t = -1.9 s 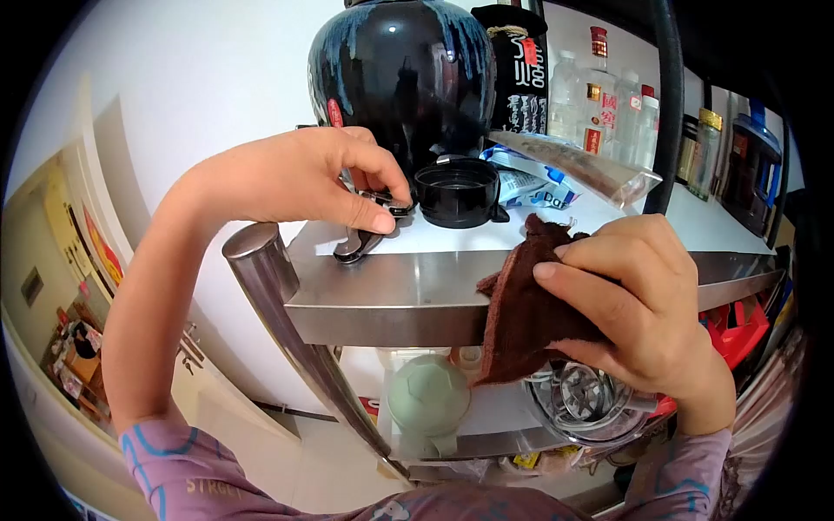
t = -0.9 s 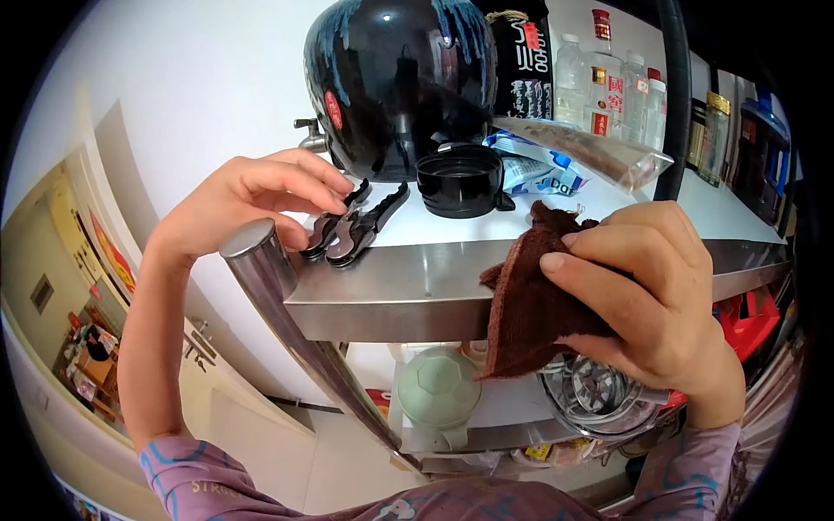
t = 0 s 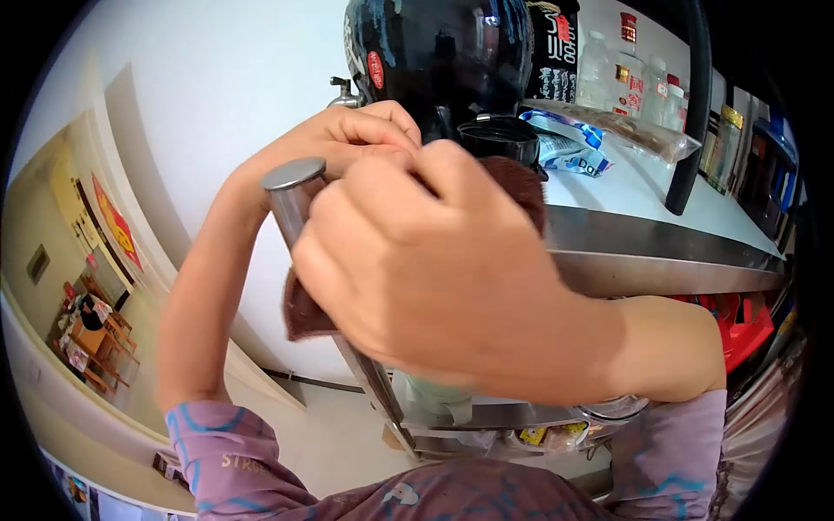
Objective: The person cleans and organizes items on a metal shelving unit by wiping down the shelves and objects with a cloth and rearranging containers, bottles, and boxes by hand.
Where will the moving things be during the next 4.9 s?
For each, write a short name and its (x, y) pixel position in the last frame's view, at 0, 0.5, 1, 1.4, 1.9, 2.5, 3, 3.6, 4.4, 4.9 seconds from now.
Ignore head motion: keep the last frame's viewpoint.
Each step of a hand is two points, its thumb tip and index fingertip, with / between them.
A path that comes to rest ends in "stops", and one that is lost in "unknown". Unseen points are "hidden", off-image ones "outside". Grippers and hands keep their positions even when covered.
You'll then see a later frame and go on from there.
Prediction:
brown cloth: (502, 195) (368, 220) (573, 232) (732, 296) hidden hidden (747, 352) (680, 429) (648, 428) (659, 414)
left hand: (409, 167)/(418, 172) (427, 191)/(436, 180) (358, 151)/(357, 166) (333, 148)/(351, 154) (211, 103)/(216, 109) (301, 130)/(304, 118) (376, 154)/(353, 124) (673, 452)/(661, 436) (602, 412)/(587, 415) (584, 376)/(597, 364)
right hand: (386, 275)/(368, 235) (333, 329)/(319, 306) (546, 330)/(546, 306) (732, 304)/(737, 295) (783, 293)/(785, 274) (787, 290)/(793, 279) (757, 351)/(766, 324) (697, 417)/(695, 414) (655, 426)/(656, 412) (661, 414)/(662, 399)

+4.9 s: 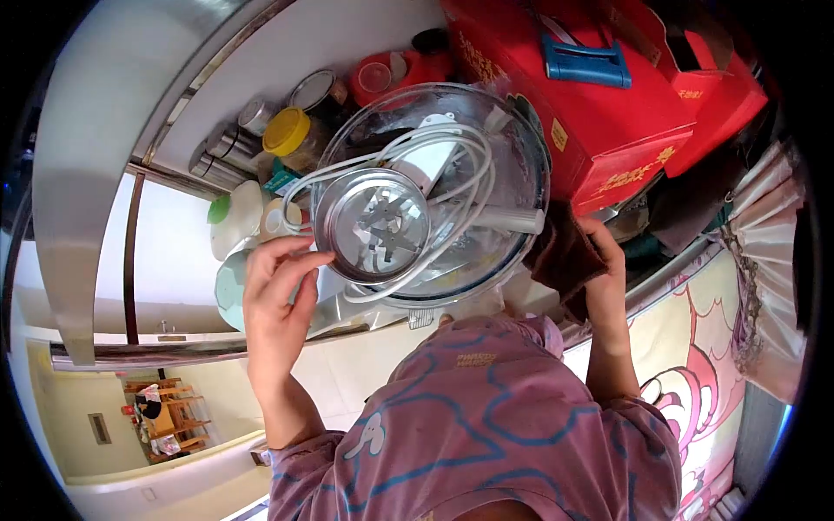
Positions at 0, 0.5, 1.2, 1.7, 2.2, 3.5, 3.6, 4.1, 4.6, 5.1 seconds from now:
brown cloth: (563, 257) (563, 250) (561, 246) (562, 245) (560, 245) (558, 245) (568, 245) (615, 256) (601, 238) (615, 268)
steel grinder cup with blades: (373, 227) (371, 231) (310, 76) (311, 84) (307, 81) stops
red gift box with gold lettering: (580, 111) (580, 111) (580, 111) (580, 111) (580, 111) (580, 111) (580, 111) (580, 111) (580, 105) (593, 124)
left hand: (315, 278)/(317, 258) (337, 285)/(334, 271) (296, 91)/(291, 87) (286, 92)/(280, 90) (292, 92)/(288, 88) outside outside outside outside outside
right hand: (567, 256)/(562, 228) (566, 236)/(559, 213) (564, 239)/(561, 212) (563, 241)/(559, 213) (562, 242)/(560, 214) (561, 251)/(562, 218) (571, 251)/(577, 219) (622, 242)/(650, 205) (617, 221)/(629, 185) (635, 257)/(647, 219)

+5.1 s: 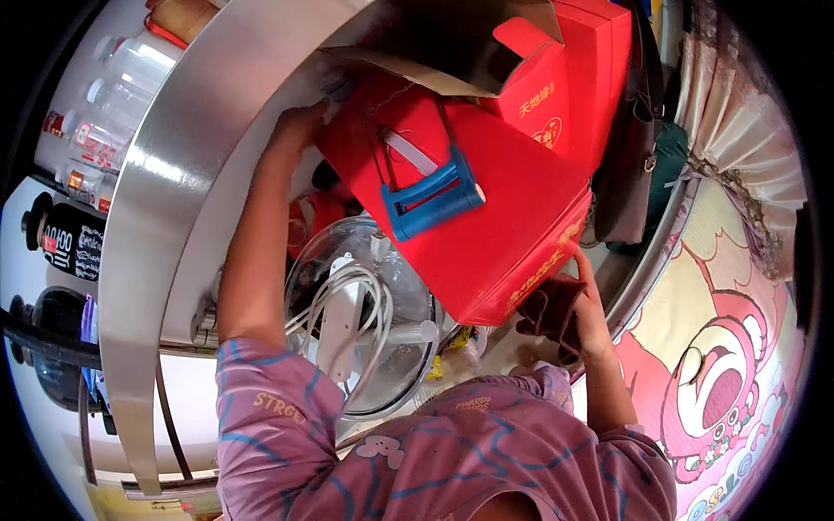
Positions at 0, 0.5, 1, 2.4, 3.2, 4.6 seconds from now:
brown cloth: (550, 313) (550, 311) (551, 313) (548, 317) (525, 453) (505, 430)
white and blue spray can: (336, 91) (345, 87) (323, 87) (247, 189) (380, 326) (489, 135)
left hand: (330, 101)/(332, 112) (353, 63)/(329, 59) (338, 90)/(319, 79) (169, 245)/(182, 232) (245, 397)/(263, 318) unknown
right hand: (566, 293)/(570, 244) (566, 288)/(570, 242) (561, 287)/(569, 242) (559, 289)/(567, 249) (561, 391)/(491, 370) (529, 424)/(660, 386)

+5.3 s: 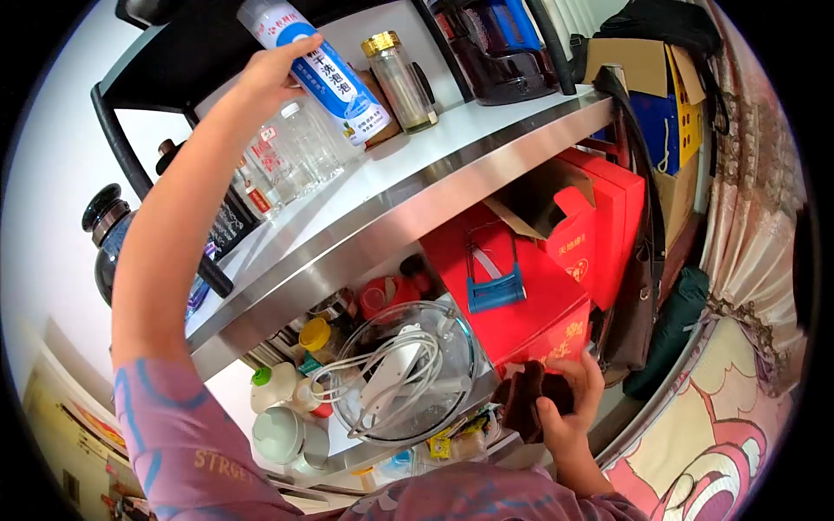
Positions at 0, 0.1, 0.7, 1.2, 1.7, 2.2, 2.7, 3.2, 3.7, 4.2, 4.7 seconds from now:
brown cloth: (532, 399) (534, 395) (541, 383) (534, 385) (530, 387) (606, 416) (597, 418) (566, 388) (558, 387) (554, 384) (566, 395)
white and blue spray can: (319, 72) (325, 72) (370, 104) (380, 138) stops
sauce jar with red label and black lid: (417, 271) (417, 271) (417, 271) (417, 271) (417, 271) (419, 266) (417, 266) (381, 295) (394, 355) (259, 210) (271, 194)
left hand: (321, 39)/(317, 51) (329, 43)/(323, 54) (358, 66)/(350, 73) (319, 70)/(330, 48) (396, 354)/(395, 345) (432, 266)/(417, 250) (421, 272)/(404, 242) (378, 314)/(353, 270) (378, 391)/(350, 321) (265, 248)/(206, 139) (268, 185)/(266, 150)
right hand: (531, 403)/(584, 351) (534, 398)/(583, 347) (548, 388)/(585, 338) (553, 385)/(578, 341) (553, 384)/(574, 345) (629, 411)/(650, 385) (622, 410)/(644, 385) (592, 377)/(611, 346) (584, 374)/(603, 341) (579, 369)/(596, 337) (592, 379)/(604, 352)

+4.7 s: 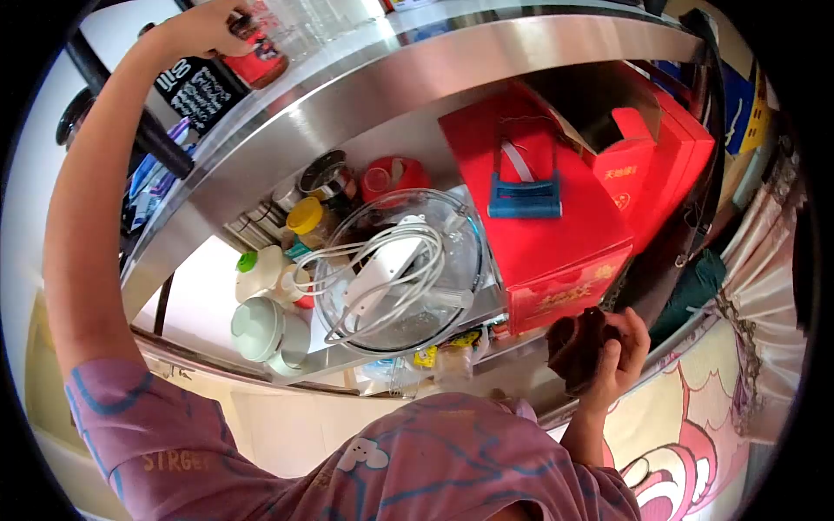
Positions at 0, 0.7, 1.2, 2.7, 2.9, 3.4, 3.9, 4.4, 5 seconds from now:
brown cloth: (577, 348) (537, 351) (534, 333) (591, 259) (591, 258) (509, 300) (457, 337) (407, 369) (318, 317)
red gift box with gold lettering: (541, 208) (539, 214) (528, 213) (519, 201) stops
left hand: (250, 43)/(254, 7) (205, 127)/(226, 36) (470, 271)/(460, 183) (311, 306)/(316, 289) (296, 318)/(303, 302) (289, 348)/(307, 351) (363, 379)/(373, 381) (343, 388)/(353, 386) (318, 404)/(328, 400)
right hand: (611, 342)/(629, 312) (526, 336)/(559, 322) (526, 314)/(559, 306) (582, 261)/(592, 260) (569, 266)/(582, 267) (469, 321)/(478, 309) (461, 326)/(466, 307) (409, 365)/(415, 354) (326, 327)/(327, 311)

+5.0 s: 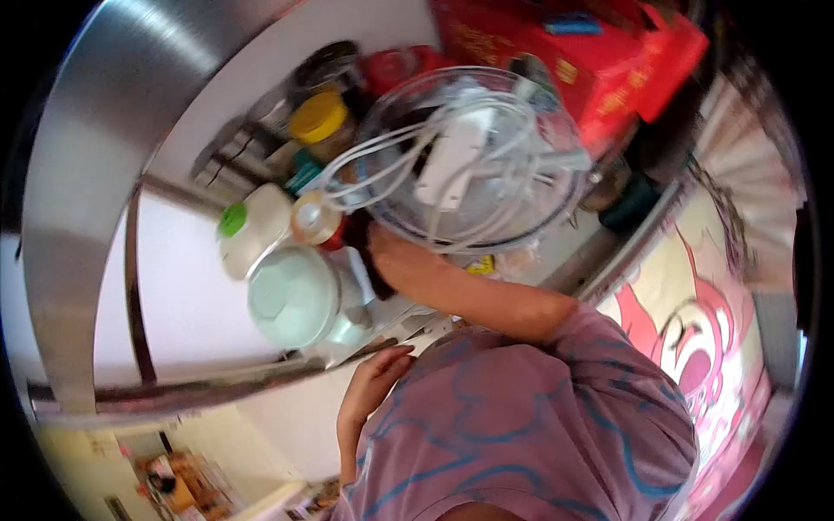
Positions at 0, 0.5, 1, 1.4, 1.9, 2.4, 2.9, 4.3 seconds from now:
brown cloth: (365, 250) (361, 252) (423, 270) (492, 299) (568, 260) (586, 279) (598, 218) (583, 177)
left hand: (410, 363)/(415, 353) (442, 337)/(446, 331) (483, 316)/(481, 312) (498, 321)/(494, 320) (509, 332)/(505, 331) (534, 308)/(530, 303) (534, 321)/(530, 315) (528, 310)/(525, 308)
right hand: (382, 259)/(373, 239) (372, 264)/(370, 256) (395, 298)/(390, 289) (497, 297)/(482, 286) (567, 244)/(551, 235) (591, 261)/(580, 263) (608, 210)/(601, 204) (589, 180)/(587, 171)

